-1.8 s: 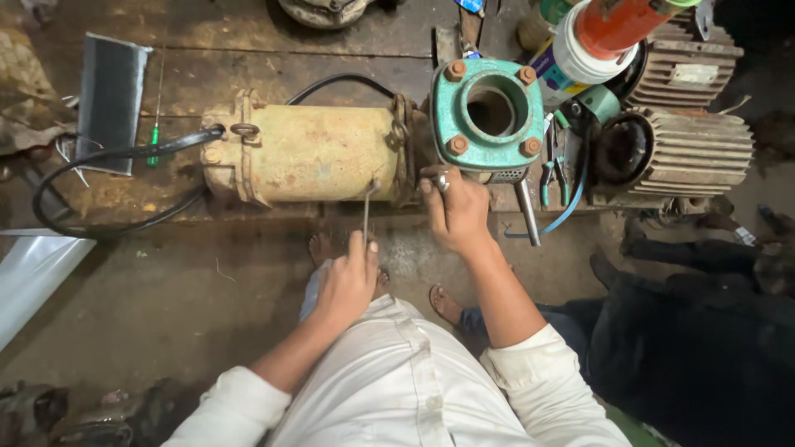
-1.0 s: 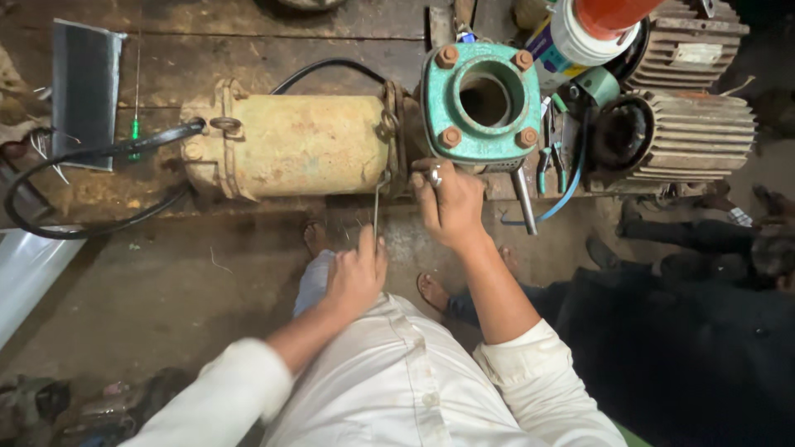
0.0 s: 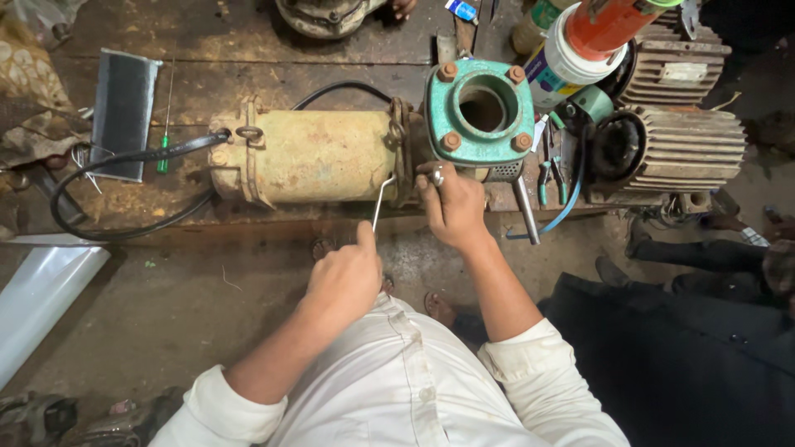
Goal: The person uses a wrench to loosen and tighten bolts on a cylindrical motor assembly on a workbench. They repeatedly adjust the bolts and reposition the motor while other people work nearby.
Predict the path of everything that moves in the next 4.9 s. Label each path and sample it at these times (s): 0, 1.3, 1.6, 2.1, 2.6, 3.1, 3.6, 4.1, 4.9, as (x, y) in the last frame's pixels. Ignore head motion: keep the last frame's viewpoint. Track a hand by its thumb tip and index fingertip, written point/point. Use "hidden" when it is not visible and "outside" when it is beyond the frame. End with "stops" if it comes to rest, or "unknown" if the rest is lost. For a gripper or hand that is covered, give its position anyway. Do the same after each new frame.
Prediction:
yellow pump motor with green flange: (366, 151) (366, 151) (366, 151) (366, 151) (366, 151) (366, 133) (348, 130) (340, 127) (349, 135)
long offset ring wrench: (375, 226) (382, 231) (365, 223) (262, 220) (152, 52) (304, 96) (109, 86) outside (193, 151)
short combination wrench: (436, 178) (441, 207) (447, 192) (405, 215) (544, 86) (479, 126) (493, 120) (490, 112) (572, 111)
black power cable: (56, 205) (56, 205) (56, 205) (56, 205) (56, 205) (308, 115) (77, 167) (0, 222) (66, 244)
left hand: (376, 257)/(362, 236) (390, 243)/(380, 216) (374, 229)/(363, 215) (270, 228)/(274, 225) (165, 61)/(143, 47) (318, 123)/(311, 97) (116, 100)/(106, 73) outside (199, 130)/(211, 129)
right hand: (424, 178)/(424, 172) (425, 202)/(425, 192) (432, 186)/(432, 181) (399, 192)/(401, 184) (542, 98)/(531, 84) (479, 140)/(491, 114) (484, 117)/(489, 93) (482, 107)/(488, 85) (522, 105)/(548, 113)

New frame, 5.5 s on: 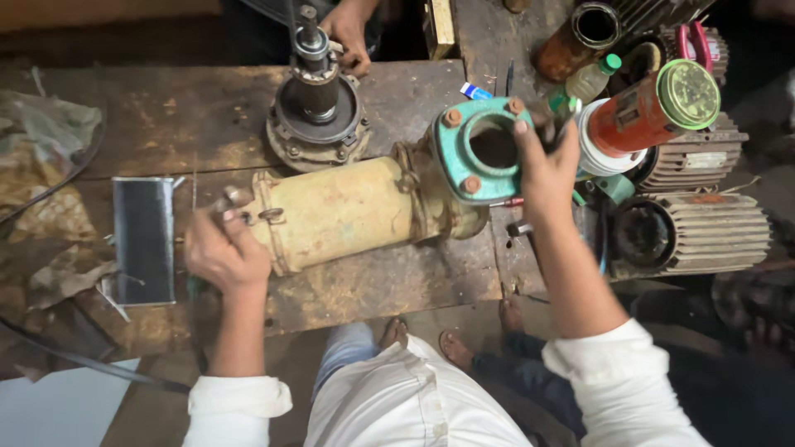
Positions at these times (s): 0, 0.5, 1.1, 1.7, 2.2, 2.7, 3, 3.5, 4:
yellow pump motor with green flange: (373, 201) (376, 199) (394, 230) (394, 285) (391, 238) stops
long offset ring wrench: (221, 214) (256, 162) (247, 203) (292, 344) (269, 268) (258, 268) (350, 239) (388, 203) (400, 247)
short combination wrench: (562, 122) (528, 70) (593, 178) (574, 329) (530, 320) (530, 321) (538, 323) (540, 333) (528, 322)
left hand: (229, 207)/(230, 209) (269, 172)/(235, 167) (293, 233)/(253, 224) (303, 337)/(263, 320) (284, 266)/(248, 237) (280, 278)/(262, 266) (353, 252)/(343, 232) (376, 223)/(381, 210) (406, 237)/(395, 242)
right hand: (518, 125)/(536, 113) (507, 75)/(539, 78) (569, 182)/(577, 178) (564, 325)/(563, 320) (523, 314)/(517, 307) (522, 316)/(506, 308) (529, 318)/(513, 306) (530, 325)/(517, 319) (520, 314)/(509, 307)

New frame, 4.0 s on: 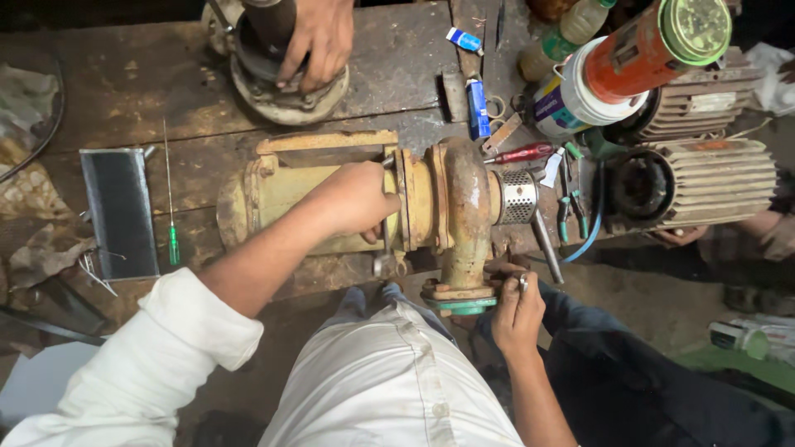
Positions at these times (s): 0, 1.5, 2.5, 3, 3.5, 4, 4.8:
short combination wrench: (522, 283) (425, 163) (479, 121) (433, 163) (422, 124) (439, 154) (416, 125)
left hand: (391, 201)/(381, 207) (394, 183)/(392, 159) stops
right hand: (512, 276)/(502, 269) (435, 182)/(442, 169) (481, 130)/(483, 113) (450, 178)/(456, 165) (407, 82)/(412, 94) (454, 159)/(460, 148) (400, 66)/(412, 66)

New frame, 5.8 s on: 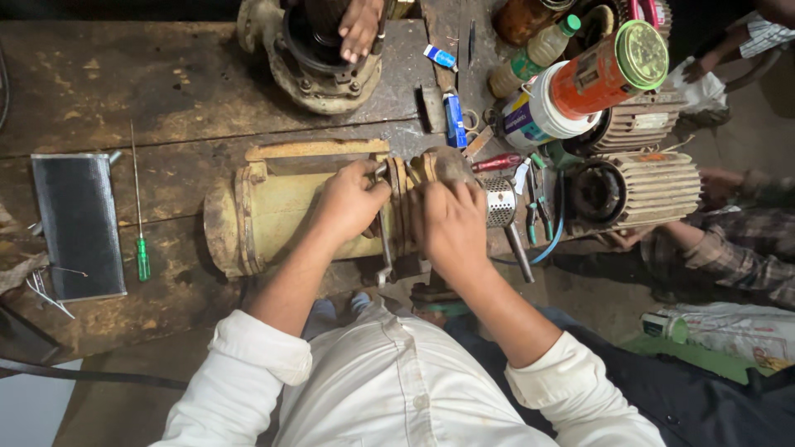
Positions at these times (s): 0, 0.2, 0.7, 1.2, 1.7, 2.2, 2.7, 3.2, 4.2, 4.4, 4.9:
long offset ring wrench: (383, 226) (382, 226) (384, 226) (386, 237) (388, 239) (383, 214) (431, 238) (557, 227) (505, 259) (485, 238) (457, 193)
short combination wrench: (416, 184) (413, 185) (409, 171) (405, 158) (408, 144) (448, 136) (427, 259) (348, 161) (391, 197) stops
left hand: (384, 186)/(372, 165) (384, 186)/(374, 166) (383, 184)/(375, 165) (387, 188)/(375, 174) (386, 193)/(379, 173) (395, 201)/(389, 200) (440, 252)/(430, 215) (371, 158)/(368, 173) (396, 186)/(386, 174) (398, 185)/(390, 170) (400, 192)/(390, 169)
right hand: (413, 199)/(421, 197) (423, 200)/(429, 189) (416, 191)/(419, 182) (420, 162)/(432, 151) (370, 121)/(382, 119) (457, 152)/(459, 135) (413, 267)/(411, 250) (539, 243)/(524, 248) (496, 272)/(488, 283) (486, 263)/(482, 253) (483, 209)/(476, 191)

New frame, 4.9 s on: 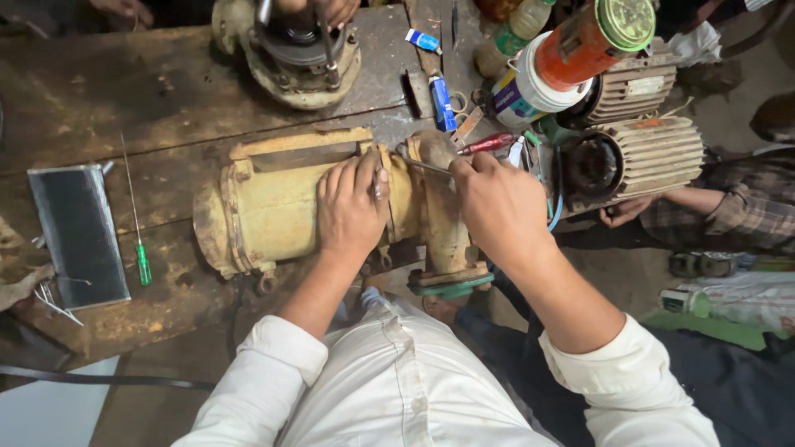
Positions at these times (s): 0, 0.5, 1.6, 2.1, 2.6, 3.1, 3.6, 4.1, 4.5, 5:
long offset ring wrench: (441, 171) (426, 146) (420, 145) (412, 128) (408, 119) (404, 112) (390, 90) stops
short combination wrench: (376, 183) (383, 182) (380, 184) (377, 183) (377, 184) (374, 185) (374, 188) (362, 195) stops
steel-handled hammer: (514, 225) (514, 225) (514, 225) (514, 225) (514, 225) (514, 225) (514, 225) (518, 198) (539, 201) (517, 205)
right hand: (469, 185)/(460, 168) (445, 182)/(445, 175) (420, 158)/(421, 135) (422, 124)/(433, 117) (433, 142)/(438, 145) (397, 86)/(423, 67) (347, 25)/(360, 20) (501, 202)/(516, 188) (547, 219)/(548, 209) (531, 213)/(527, 225)

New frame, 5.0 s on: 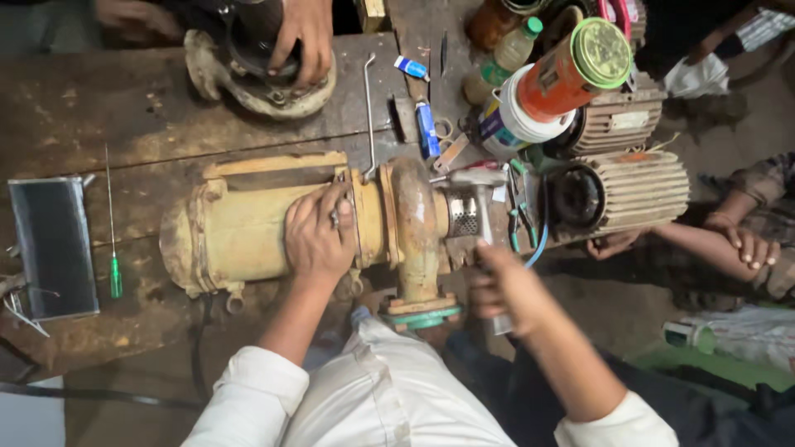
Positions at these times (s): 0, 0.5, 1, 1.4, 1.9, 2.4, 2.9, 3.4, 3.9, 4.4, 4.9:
long offset ring wrench: (369, 115) (369, 115) (369, 115) (369, 115) (369, 115) (369, 115) (369, 115) (354, 108) (443, 94) (424, 154) (395, 208)
short combination wrench: (335, 214) (334, 213) (336, 213) (336, 211) (337, 212) (334, 211) (334, 212) (340, 209) (333, 200) (344, 140) (350, 125)
steel-handled hammer: (486, 236) (478, 231) (480, 233) (710, 186) (721, 190) (514, 208) (494, 242) stops
left hand: (347, 203)/(346, 184) (345, 201)/(345, 183) (348, 202)/(346, 184) (348, 201)/(346, 183) (347, 200)/(347, 184) (347, 200)/(346, 184) (346, 198)/(346, 184) (352, 199)/(346, 181) (345, 184)/(342, 175) (353, 137)/(342, 145) (355, 127)/(349, 139)
right hand: (507, 242)/(503, 254) (527, 230)/(517, 243) (527, 229)/(521, 241) (640, 193)/(603, 210) (667, 187)/(626, 200) (515, 238)/(526, 233) (504, 196)/(512, 187) (331, 129)/(335, 105) (431, 65)/(442, 42) (399, 150)/(404, 151) (385, 195)/(387, 188)

